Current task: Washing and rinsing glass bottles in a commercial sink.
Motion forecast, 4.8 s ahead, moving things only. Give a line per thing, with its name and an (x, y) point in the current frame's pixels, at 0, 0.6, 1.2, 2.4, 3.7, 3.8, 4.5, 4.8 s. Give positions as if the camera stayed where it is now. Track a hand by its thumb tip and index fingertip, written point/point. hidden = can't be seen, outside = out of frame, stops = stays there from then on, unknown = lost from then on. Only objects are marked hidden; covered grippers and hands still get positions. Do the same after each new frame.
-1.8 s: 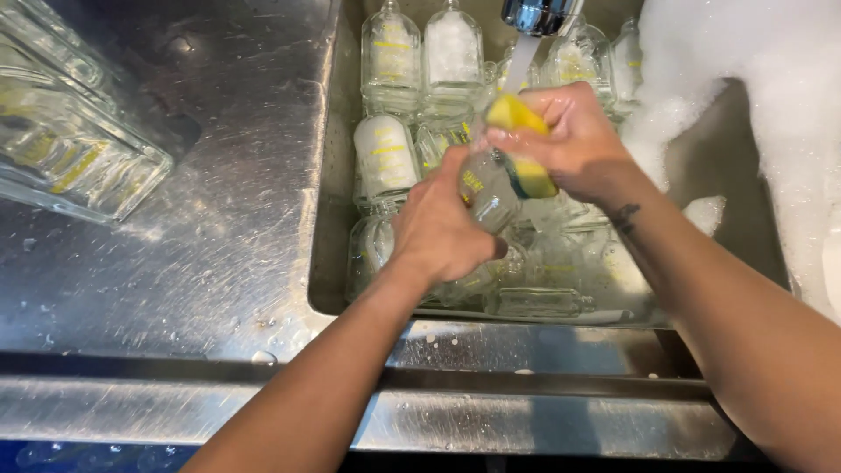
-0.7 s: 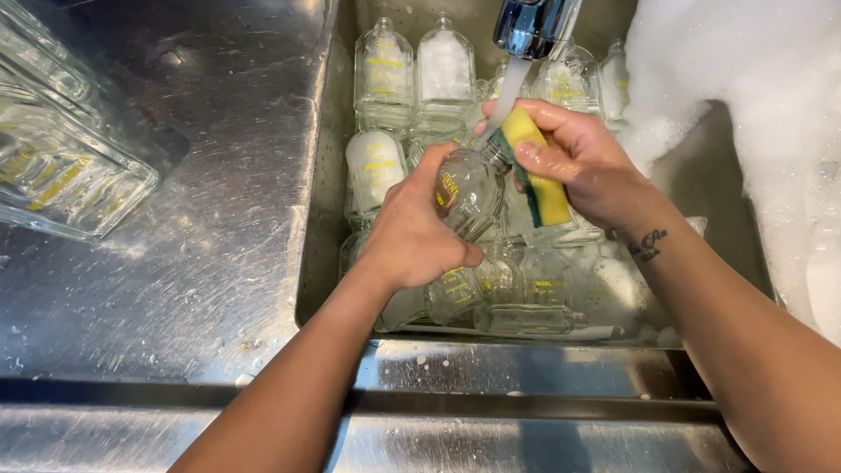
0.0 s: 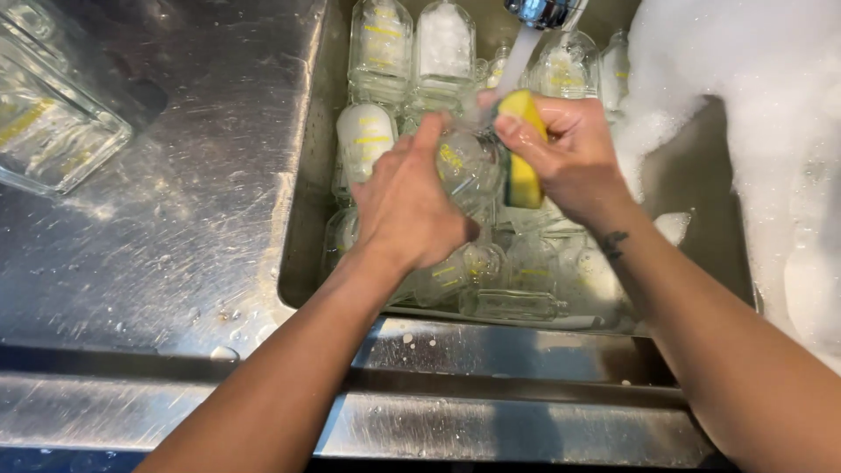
clear glass bottle with yellow lettering: (467, 171) (448, 170) (466, 161) (464, 161) (481, 177) (467, 170) (461, 180) (484, 180)
yellow and green sponge: (520, 148) (507, 156) (520, 145) (576, 139) (529, 147) (516, 127) (503, 201) (520, 202)
left hand: (460, 235)/(446, 120) (455, 229)/(429, 120) (463, 229)/(441, 121) (474, 225)/(460, 113) (487, 240)/(465, 135) (480, 235)/(456, 125) (445, 242)/(448, 145) (469, 251)/(480, 159)
right hand: (493, 126)/(486, 132) (485, 117)/(480, 135) (496, 113)/(494, 130) (560, 79)/(547, 107) (486, 125)/(483, 127) (486, 111)/(494, 131) (484, 117)/(484, 137) (499, 120)/(482, 134)

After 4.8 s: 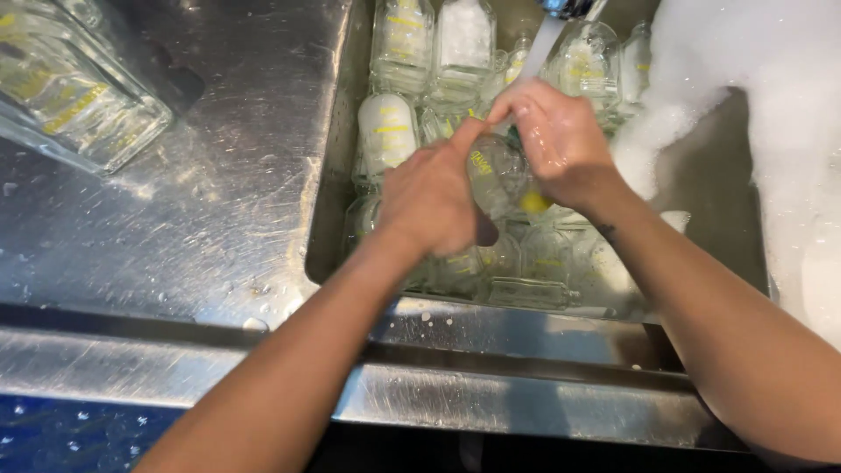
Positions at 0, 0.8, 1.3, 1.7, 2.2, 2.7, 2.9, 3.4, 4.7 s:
clear glass bottle with yellow lettering: (494, 173) (486, 188) (492, 195) (475, 177) (466, 162) (472, 143) (482, 137) (484, 141) (498, 140)
yellow and green sponge: (532, 194) (522, 184) (521, 174) (506, 182) (647, 84) (541, 82) outside outside outside
left hand: (478, 243)/(491, 154) (463, 246)/(481, 159) (474, 254)/(492, 171) (457, 242)/(462, 150) (478, 217)/(462, 113) (504, 210)/(473, 100) (511, 201)/(469, 97) (510, 198)/(469, 114) (531, 189)/(482, 96)
right hand: (511, 115)/(493, 129) (523, 117)/(499, 126) (525, 113)/(498, 118) (506, 113)/(482, 121) (686, 2)/(624, 50) (536, 72)/(542, 55) outside (467, 149)/(473, 111) (525, 111)/(497, 94)

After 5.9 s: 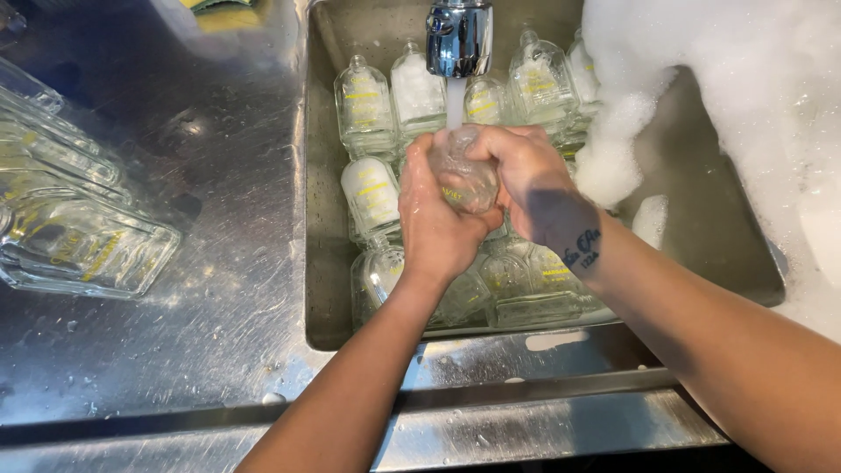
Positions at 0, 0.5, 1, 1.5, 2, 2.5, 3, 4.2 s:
clear glass bottle with yellow lettering: (464, 175) (466, 173) (465, 175) (465, 175) (463, 180) (452, 184) (458, 179) (441, 256)
left hand: (498, 213)/(435, 135) (499, 217)/(439, 137) (498, 218)/(439, 139) (498, 219)/(437, 139) (498, 220)/(440, 142) (493, 219)/(433, 154) (403, 71)/(370, 65) (402, 182)/(414, 186)
right hand: (477, 143)/(450, 138) (480, 146)/(458, 145) (478, 146)/(454, 145) (483, 144)/(457, 146) (485, 147)/(467, 151) (453, 167)/(436, 156) (484, 135)/(461, 141) (428, 218)/(416, 177)

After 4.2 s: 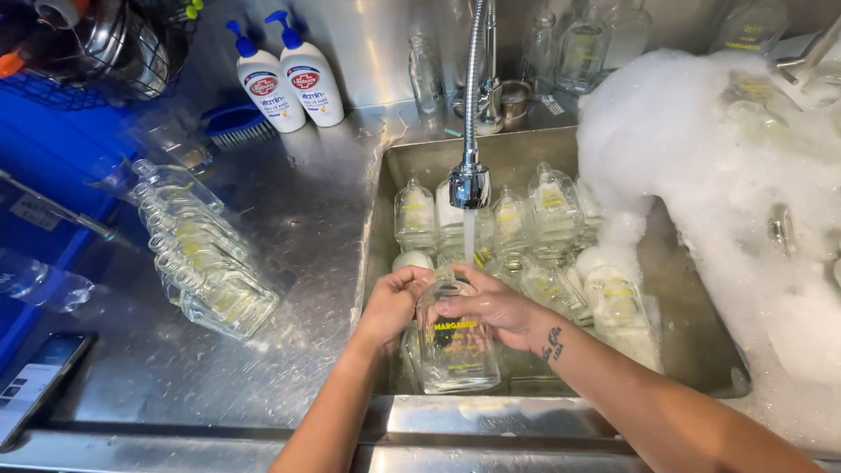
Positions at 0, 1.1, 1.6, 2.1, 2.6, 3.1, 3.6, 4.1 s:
clear glass bottle with yellow lettering: (455, 335) (464, 310) (465, 313) (470, 309) (468, 328) (475, 324) (477, 314) (483, 322)
yellow and green sponge: hidden (526, 247) (514, 254) (484, 254) (498, 269) (489, 261) (495, 259) (498, 257)
left hand: (430, 278)/(439, 281) (480, 301)/(475, 289) (482, 301)/(474, 284) (480, 294)/(479, 284) (471, 279)/(487, 294) (497, 290)/(486, 299) (493, 282)/(486, 291) (493, 286)/(481, 278)
right hand: (443, 304)/(442, 275) (514, 239)/(521, 231) (509, 231)/(515, 230) (485, 261)/(480, 249) (488, 271)/(482, 256) (479, 268)/(479, 261) (480, 275)/(462, 253) (482, 267)/(464, 252)

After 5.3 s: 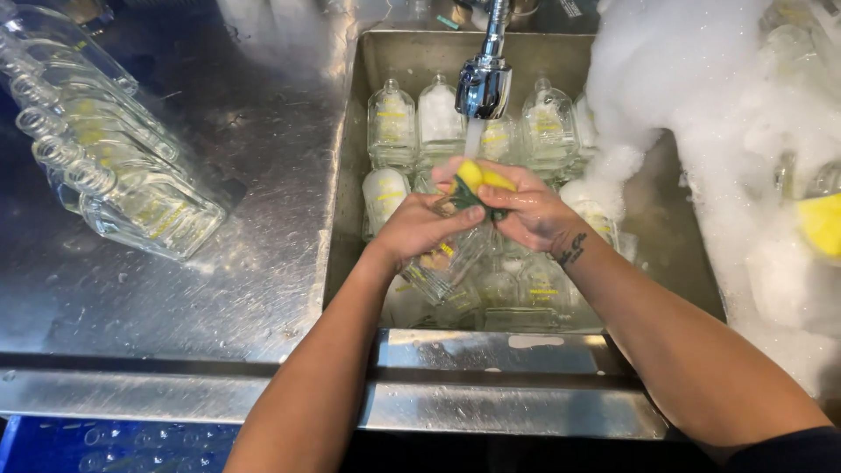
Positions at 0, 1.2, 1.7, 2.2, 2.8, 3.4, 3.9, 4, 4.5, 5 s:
clear glass bottle with yellow lettering: (448, 251) (438, 255) (441, 251) (454, 248) (449, 227) (446, 227) (449, 227) (449, 228) (458, 227) (460, 214)
yellow and green sponge: (481, 185) (480, 190) (477, 187) (485, 180) (504, 187) (509, 181) (501, 174) (492, 176) (488, 178) (483, 167)
left hand: (482, 218)/(470, 219) (464, 218)/(475, 223) (465, 212)/(474, 222) (484, 223)/(480, 216) (475, 206)/(471, 194) (469, 210)/(455, 196) (465, 203)/(463, 198) (464, 200)/(464, 192) (486, 204)/(468, 192) (492, 199)/(462, 173)
right hand: (478, 186)/(453, 163) (485, 192)/(444, 165) (472, 195)/(444, 166) (475, 190)/(456, 166) (501, 147)/(485, 168) (504, 144)/(488, 165) (508, 143)/(480, 146) (500, 154)/(476, 146) (479, 171)/(465, 157) (484, 168)/(460, 160)

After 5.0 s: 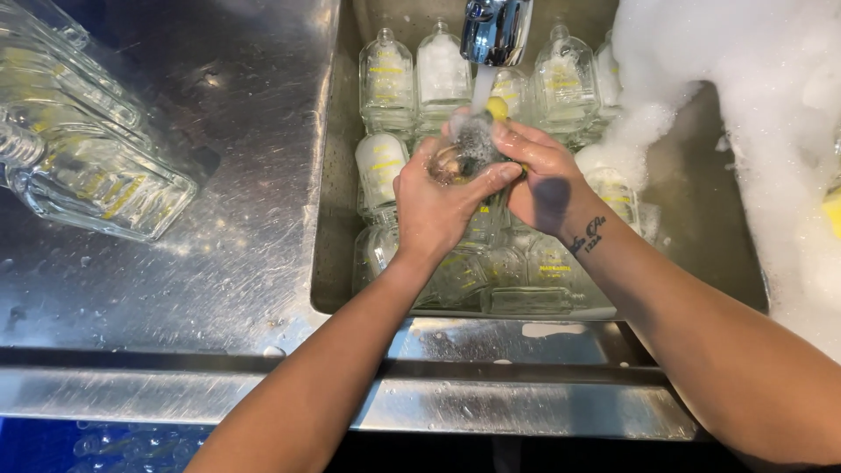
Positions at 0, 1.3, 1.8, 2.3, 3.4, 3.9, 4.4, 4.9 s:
clear glass bottle with yellow lettering: (473, 184) (483, 186) (484, 185) (490, 179) (461, 192) (478, 198) (477, 185) (490, 204)
yellow and green sponge: (499, 129) (503, 123) (508, 127) (513, 128) (503, 156) (516, 160) (513, 150) (522, 139)
left hand: (511, 166)/(475, 135) (515, 158)/(473, 152) (514, 158)/(464, 168) (516, 168)/(461, 159) (488, 161)/(441, 151) (501, 173)/(459, 159) (512, 164)/(463, 157) (516, 176)/(471, 176)
right hand: (501, 130)/(473, 121) (507, 107)/(474, 117) (515, 107)/(502, 141) (529, 114)/(505, 138) (515, 139)/(491, 147) (503, 135)/(483, 140) (519, 114)/(476, 123) (520, 125)/(484, 135)

